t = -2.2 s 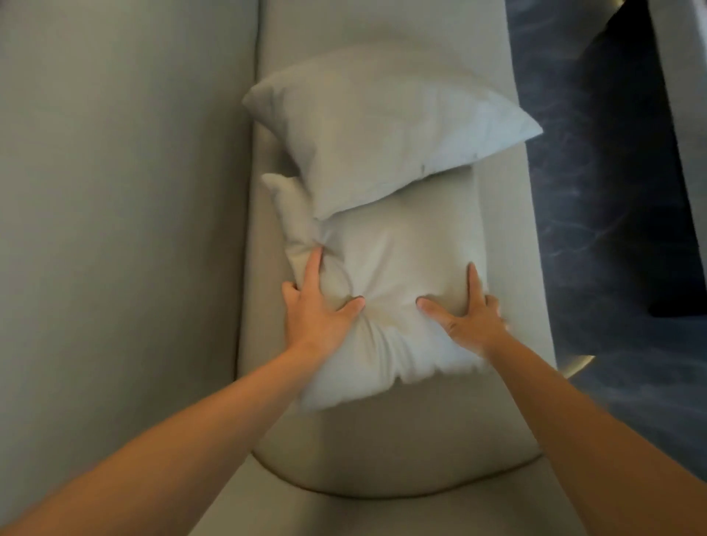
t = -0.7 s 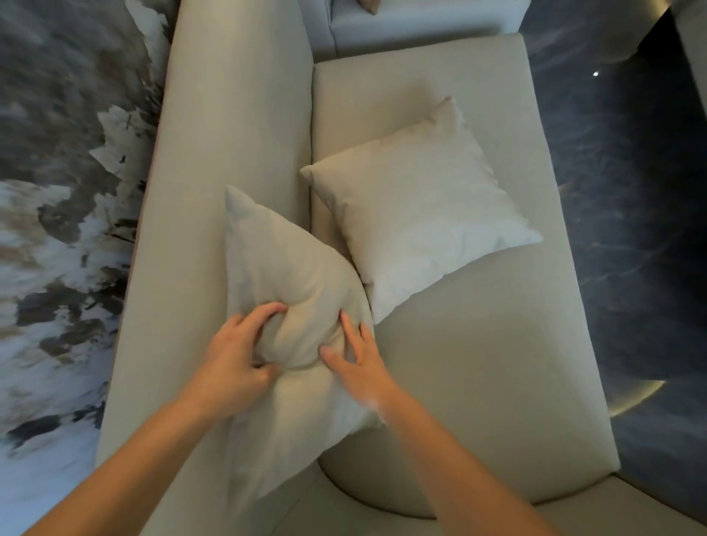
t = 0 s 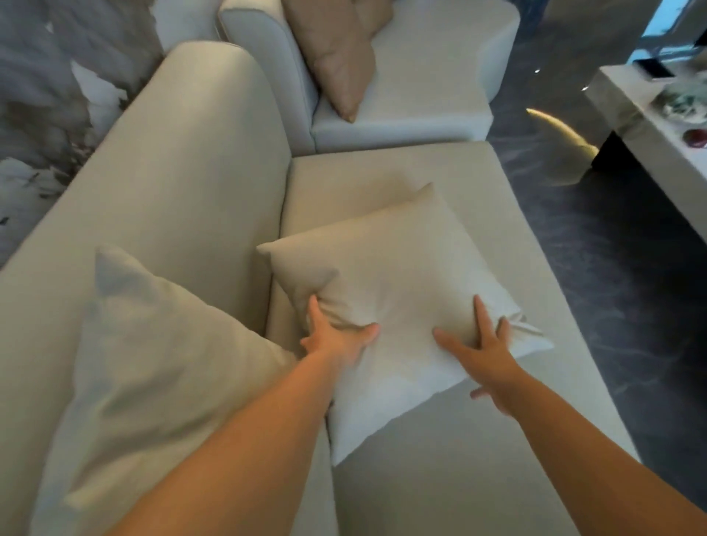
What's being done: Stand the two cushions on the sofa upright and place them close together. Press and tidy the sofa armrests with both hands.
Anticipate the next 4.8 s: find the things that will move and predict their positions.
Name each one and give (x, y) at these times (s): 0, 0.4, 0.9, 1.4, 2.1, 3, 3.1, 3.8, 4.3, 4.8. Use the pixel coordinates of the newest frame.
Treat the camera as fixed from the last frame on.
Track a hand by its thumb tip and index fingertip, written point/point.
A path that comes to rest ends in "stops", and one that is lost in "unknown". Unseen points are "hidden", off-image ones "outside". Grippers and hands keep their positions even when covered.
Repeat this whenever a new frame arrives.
light grey cushion: (155, 387) (155, 387) (155, 387) outside outside stops
light grey cushion: (398, 304) (349, 207) (262, 187) (278, 186) stops
left hand: (383, 322)/(310, 297) (334, 166)/(327, 126) (225, 248)/(234, 227) outside unknown
right hand: (432, 331)/(474, 295) (384, 262)/(398, 264) (256, 273)/(271, 252) outside unknown

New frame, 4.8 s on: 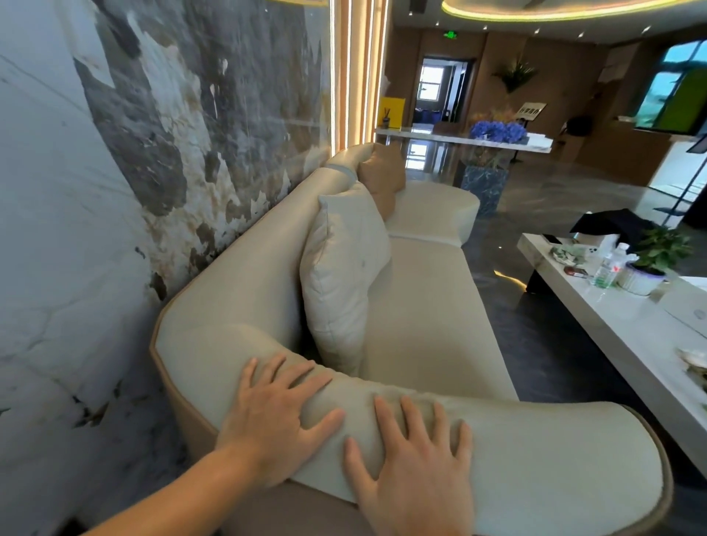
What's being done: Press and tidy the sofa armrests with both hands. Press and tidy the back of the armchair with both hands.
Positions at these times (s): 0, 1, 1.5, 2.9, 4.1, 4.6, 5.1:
left hand: (341, 409)/(333, 367) (313, 417)/(296, 405) unknown
right hand: (344, 455)/(374, 422) (470, 468)/(482, 476) unknown

